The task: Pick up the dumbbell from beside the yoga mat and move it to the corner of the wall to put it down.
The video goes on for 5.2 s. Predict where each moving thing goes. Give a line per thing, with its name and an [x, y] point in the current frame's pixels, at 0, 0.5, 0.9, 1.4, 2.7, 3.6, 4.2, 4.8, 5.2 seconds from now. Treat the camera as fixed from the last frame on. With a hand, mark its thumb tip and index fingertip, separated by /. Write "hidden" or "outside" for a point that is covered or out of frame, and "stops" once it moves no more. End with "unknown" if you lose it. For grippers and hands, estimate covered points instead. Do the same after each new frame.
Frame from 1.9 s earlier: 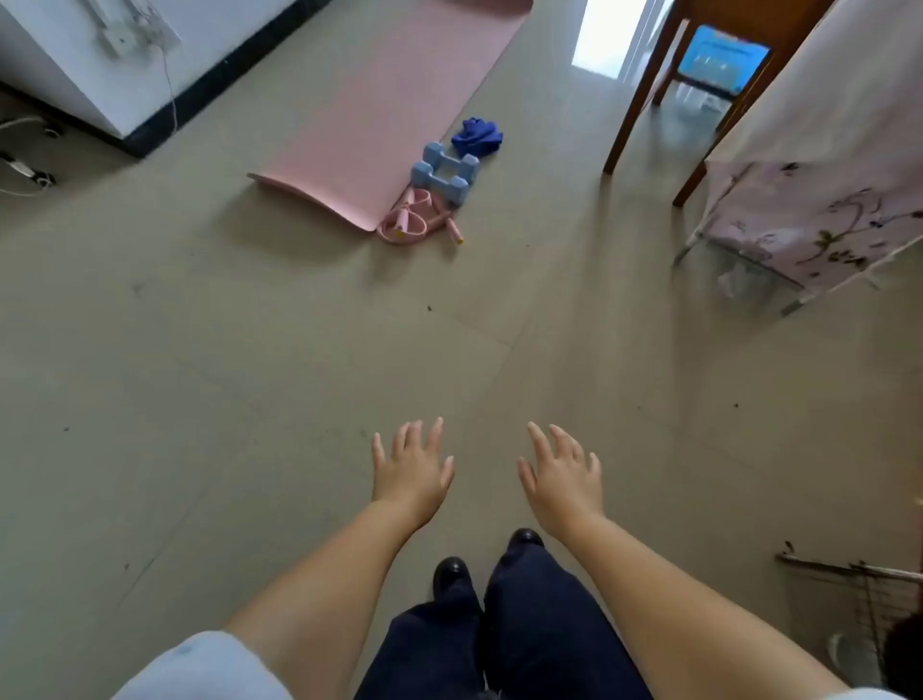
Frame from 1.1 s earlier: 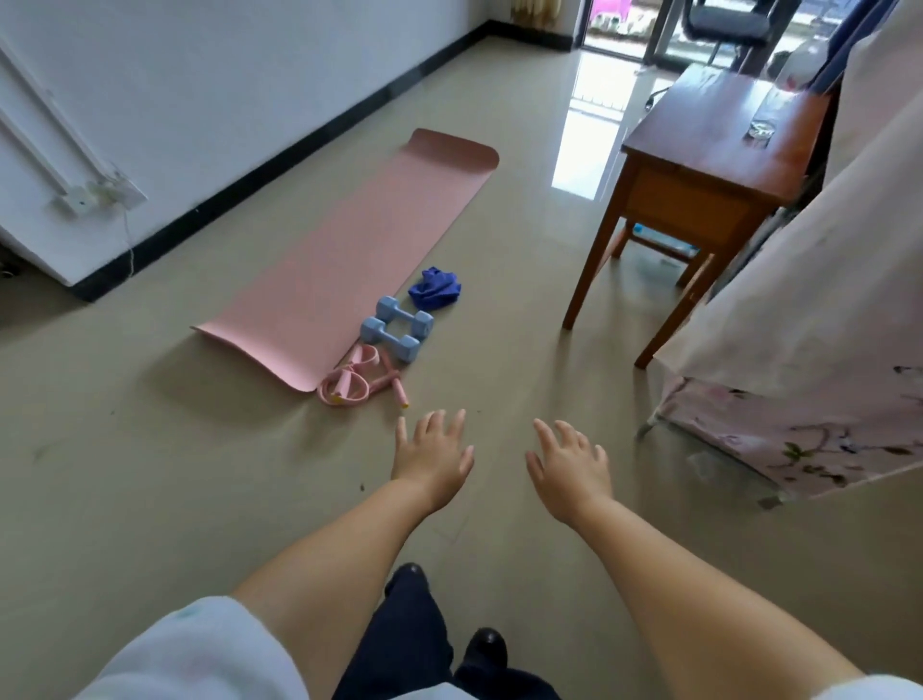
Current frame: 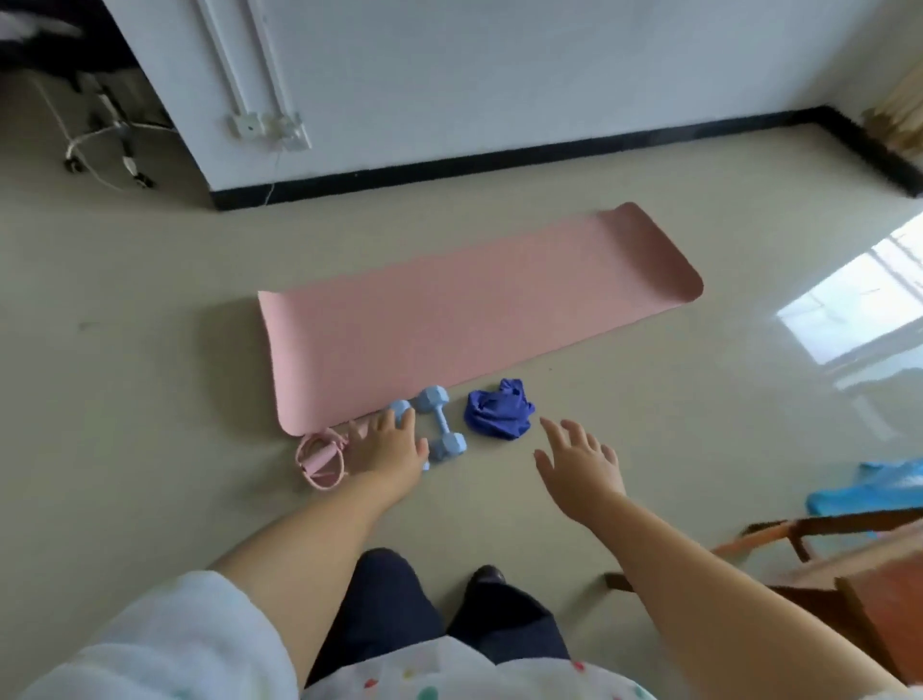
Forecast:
light blue dumbbell: [410, 430] [410, 430] [410, 430] [410, 430] [438, 394] [557, 281] [743, 207] [885, 148] outside
light blue dumbbell: [443, 421] [443, 421] [443, 421] [443, 421] [508, 383] [706, 359] [891, 288] outside outside
left hand: [418, 434]/[406, 406] [400, 396]/[391, 382] [414, 386]/[402, 377] [415, 426]/[400, 424] [445, 387]/[444, 387] [573, 287]/[572, 285] [758, 211]/[760, 210] [901, 152]/[903, 149] outside
right hand: [540, 446]/[547, 414] [491, 380]/[492, 356] [472, 376]/[473, 365] [447, 416]/[451, 412] [491, 376]/[495, 374] [687, 339]/[696, 338] [873, 268]/[885, 266] outside outside

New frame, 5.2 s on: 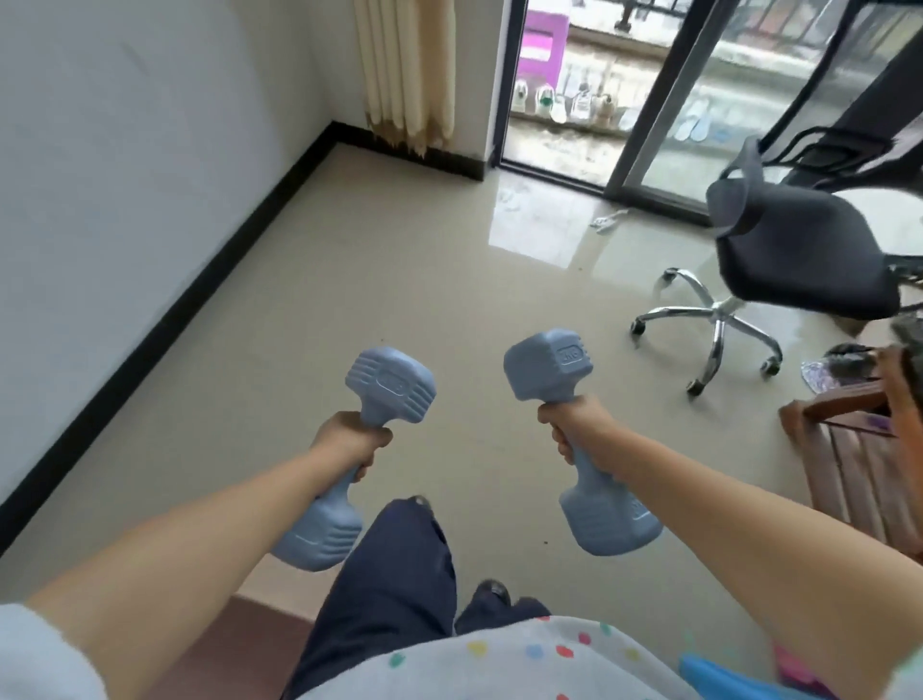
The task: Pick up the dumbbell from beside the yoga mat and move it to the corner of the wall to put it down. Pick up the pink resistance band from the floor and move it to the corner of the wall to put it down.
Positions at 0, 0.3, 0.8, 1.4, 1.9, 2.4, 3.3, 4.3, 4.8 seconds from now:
light blue dumbbell: [353, 459] [334, 293] [364, 135] [399, 84] [433, 179] [445, 210] stops
light blue dumbbell: [580, 443] [508, 263] [491, 110] [488, 56] [472, 162] [472, 194] [468, 186] stops
left hand: [376, 440]/[373, 446] [350, 266]/[349, 267] [378, 107]/[376, 105] [412, 53]/[410, 51] [442, 158]/[441, 158] [454, 190]/[452, 191] [449, 155]/[448, 158] outside [400, 23]/[383, 39]
right hand: [544, 421]/[554, 422] [483, 252]/[488, 249] [474, 107]/[479, 100] [478, 54]/[481, 48] [465, 158]/[467, 155] [467, 190]/[468, 187] [469, 158]/[478, 163] outside [412, 14]/[394, 15]

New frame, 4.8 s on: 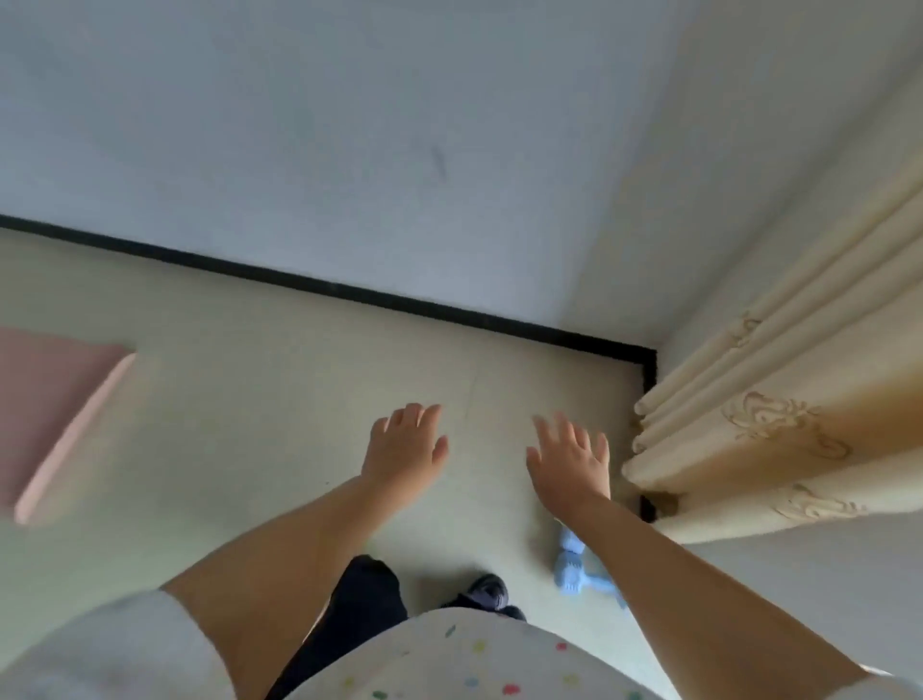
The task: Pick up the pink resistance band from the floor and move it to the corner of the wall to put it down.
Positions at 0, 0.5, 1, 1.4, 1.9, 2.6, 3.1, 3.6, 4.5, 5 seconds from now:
left hand: [443, 430]/[434, 406] [108, 692]/[94, 644] outside outside outside outside outside outside outside outside
right hand: [532, 442]/[537, 410] [229, 612]/[230, 556] outside outside outside outside outside outside outside outside

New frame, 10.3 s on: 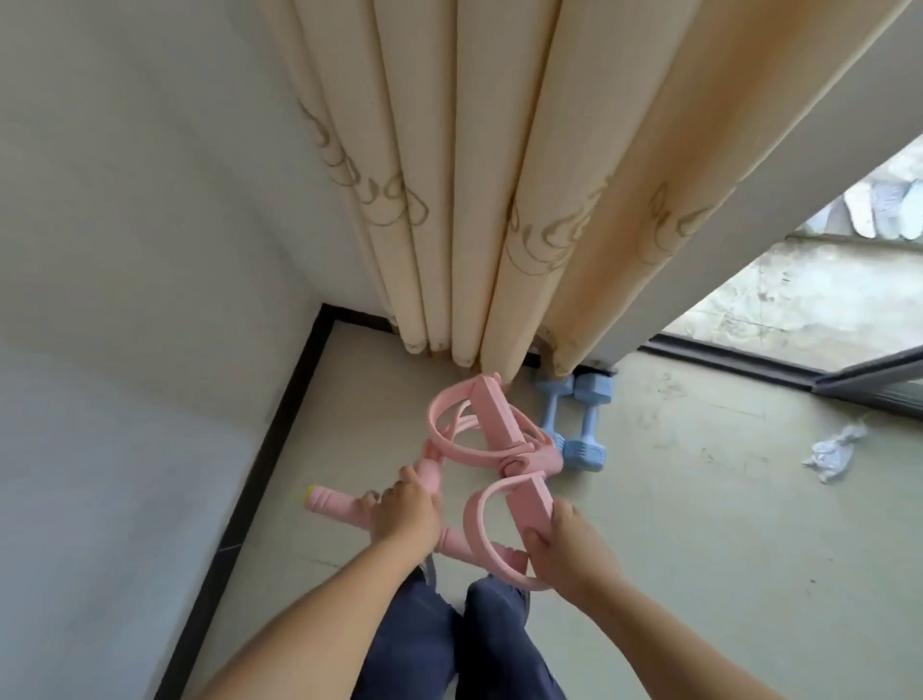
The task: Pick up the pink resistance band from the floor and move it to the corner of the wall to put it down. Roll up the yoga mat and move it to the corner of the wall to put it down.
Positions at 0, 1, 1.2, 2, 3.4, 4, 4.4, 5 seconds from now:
pink pedal resistance band: [470, 476] [481, 417] [471, 417] [471, 417] hidden hidden hidden hidden
left hand: [427, 486]/[412, 482] [455, 413]/[441, 407] [457, 420]/[452, 407] [378, 451]/[374, 406] unknown
right hand: [536, 526]/[545, 522] [502, 443]/[514, 424] [513, 451]/[521, 428] [432, 443]/[439, 383] unknown

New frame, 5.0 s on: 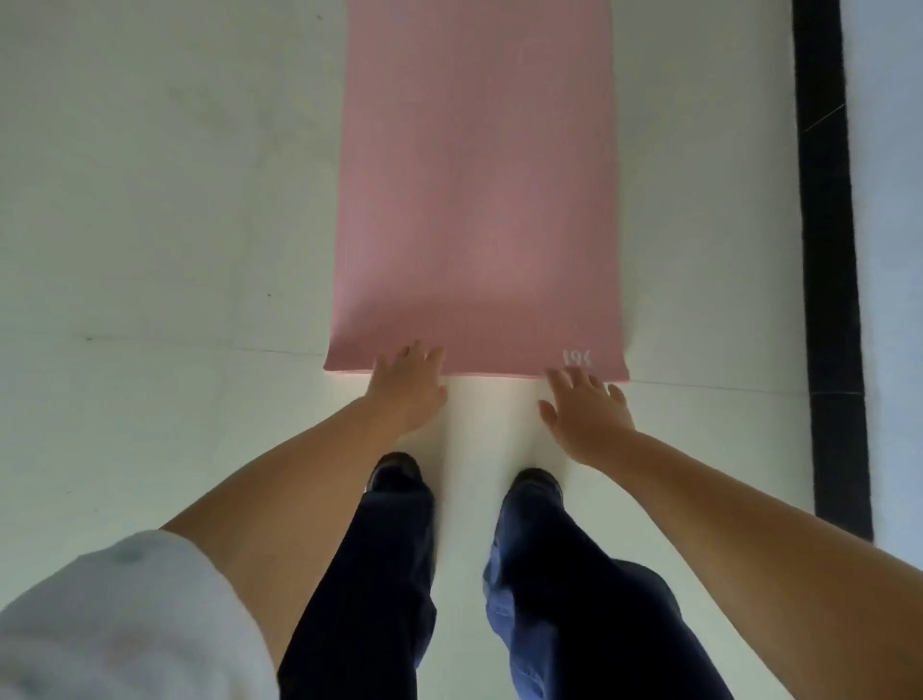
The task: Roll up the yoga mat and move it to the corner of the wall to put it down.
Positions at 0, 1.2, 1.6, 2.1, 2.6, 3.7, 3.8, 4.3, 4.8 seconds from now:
pink yoga mat: [479, 173] [484, 218] [485, 216] [485, 200] [476, 223] [472, 205] [472, 202] [471, 195] [469, 225]
left hand: [443, 382]/[440, 346] [441, 344]/[455, 334] [442, 350]/[481, 328] [432, 342]/[457, 331] [427, 383]/[429, 384] [443, 385]/[458, 328] [447, 372]/[460, 321] [429, 334]/[450, 300] [426, 390]/[444, 370]
right hand: [543, 398]/[547, 365] [525, 342]/[518, 346] [510, 347]/[505, 337] [515, 343]/[493, 330] [499, 378]/[474, 376] [510, 331]/[510, 324] [501, 348]/[497, 335] [512, 332]/[493, 306] [503, 386]/[480, 371]

